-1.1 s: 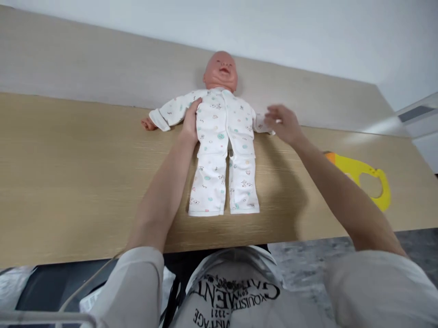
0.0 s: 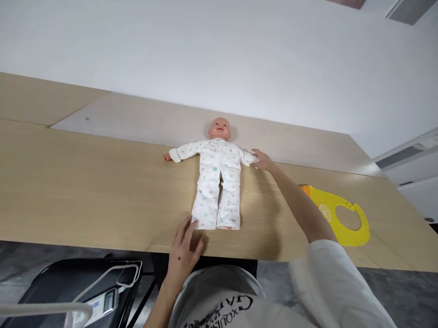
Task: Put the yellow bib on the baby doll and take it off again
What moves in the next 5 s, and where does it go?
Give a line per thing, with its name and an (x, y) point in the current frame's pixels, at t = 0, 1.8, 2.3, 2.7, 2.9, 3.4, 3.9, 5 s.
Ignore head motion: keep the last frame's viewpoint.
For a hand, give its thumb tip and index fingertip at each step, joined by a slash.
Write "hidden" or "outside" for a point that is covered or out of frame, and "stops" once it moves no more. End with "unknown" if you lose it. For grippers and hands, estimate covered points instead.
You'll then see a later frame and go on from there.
yellow silicone bib: (328, 213) (326, 214) (320, 200) (316, 189) (311, 178) (234, 153) (226, 152) (217, 157)
left hand: (200, 237)/(198, 222) (190, 172)/(194, 171) (191, 172)/(195, 172) (192, 173)/(196, 172) (194, 169)/(199, 169) (198, 130)/(205, 137) (204, 128)/(208, 130) (204, 136)/(203, 136)
right hand: (250, 164)/(252, 152) (351, 223)/(354, 229) unknown

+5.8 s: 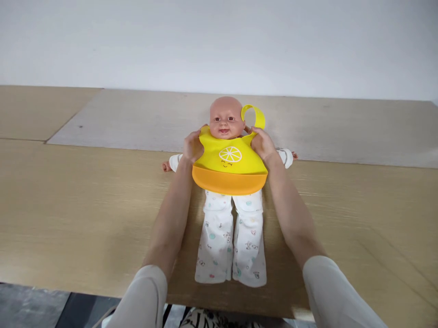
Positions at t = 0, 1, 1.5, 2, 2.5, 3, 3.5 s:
yellow silicone bib: (230, 162) (231, 172) (230, 176) (230, 178) (228, 185) stops
baby doll in white pajamas: (231, 192) (233, 204) (232, 207) (232, 209) (232, 216) (232, 222) hidden
left hand: (202, 131)/(208, 127) (211, 144)/(215, 132) (218, 148)/(222, 135) (219, 151)/(223, 140) (221, 148)/(219, 149) (221, 140)/(221, 141) (201, 131)/(207, 133)
right hand: (250, 126)/(243, 128) (239, 140)/(235, 140) (238, 141)/(237, 138) unknown

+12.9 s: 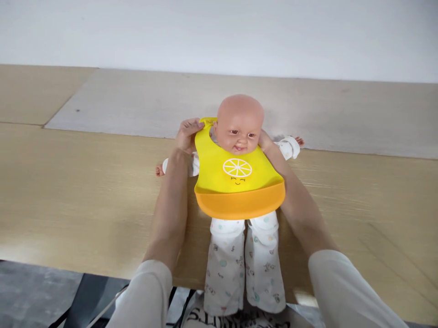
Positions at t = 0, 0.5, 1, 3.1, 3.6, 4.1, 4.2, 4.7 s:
yellow silicone bib: (238, 179) (238, 179) (237, 178) (236, 175) (235, 170) stops
baby doll in white pajamas: hidden (242, 217) (241, 216) (239, 208) (240, 204) stops
left hand: (205, 120)/(202, 129) (204, 118)/(200, 128) (204, 121)/(204, 122) (218, 133)/(216, 136) (219, 133)/(218, 135) (217, 133)/(219, 130) (217, 132)/(220, 129) (218, 126)/(221, 124)

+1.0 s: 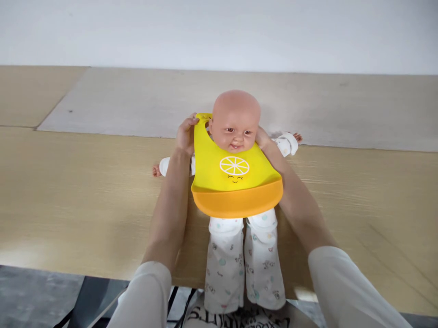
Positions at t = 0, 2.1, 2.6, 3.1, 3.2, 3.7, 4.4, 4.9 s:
yellow silicone bib: (235, 176) (234, 173) (233, 169) (234, 167) (234, 167) (234, 169) (234, 168) (232, 165)
baby doll in white pajamas: (240, 214) (238, 206) (239, 203) (239, 200) (239, 200) (239, 203) (239, 202) (238, 199)
left hand: (199, 119)/(200, 120) (215, 131)/(213, 134) (216, 131)/(215, 133) (214, 131)/(216, 128) (214, 130)/(217, 126) (215, 124)/(218, 122) (209, 126)/(212, 120) (211, 131)/(214, 127)

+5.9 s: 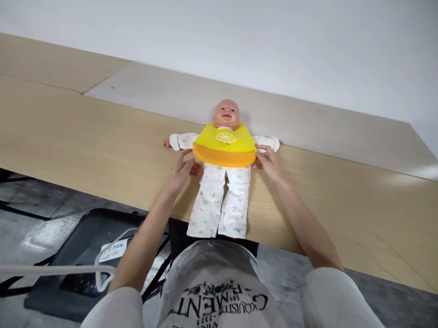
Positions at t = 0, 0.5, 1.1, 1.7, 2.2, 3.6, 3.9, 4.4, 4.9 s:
left hand: (196, 159)/(194, 152) (199, 236)/(207, 230) (205, 235)/(214, 235) (204, 246)/(213, 246) (190, 158)/(194, 154) (200, 139)/(207, 136) (189, 140)/(198, 141) (197, 163)/(193, 169) (198, 166)/(194, 172)
right hand: (254, 152)/(256, 149) (239, 237)/(245, 230) (260, 236)/(260, 239) (244, 258)/(237, 247) (253, 161)/(250, 160) (249, 149)/(247, 147) (256, 147)/(248, 153) (255, 162)/(255, 170) (253, 163)/(255, 170)

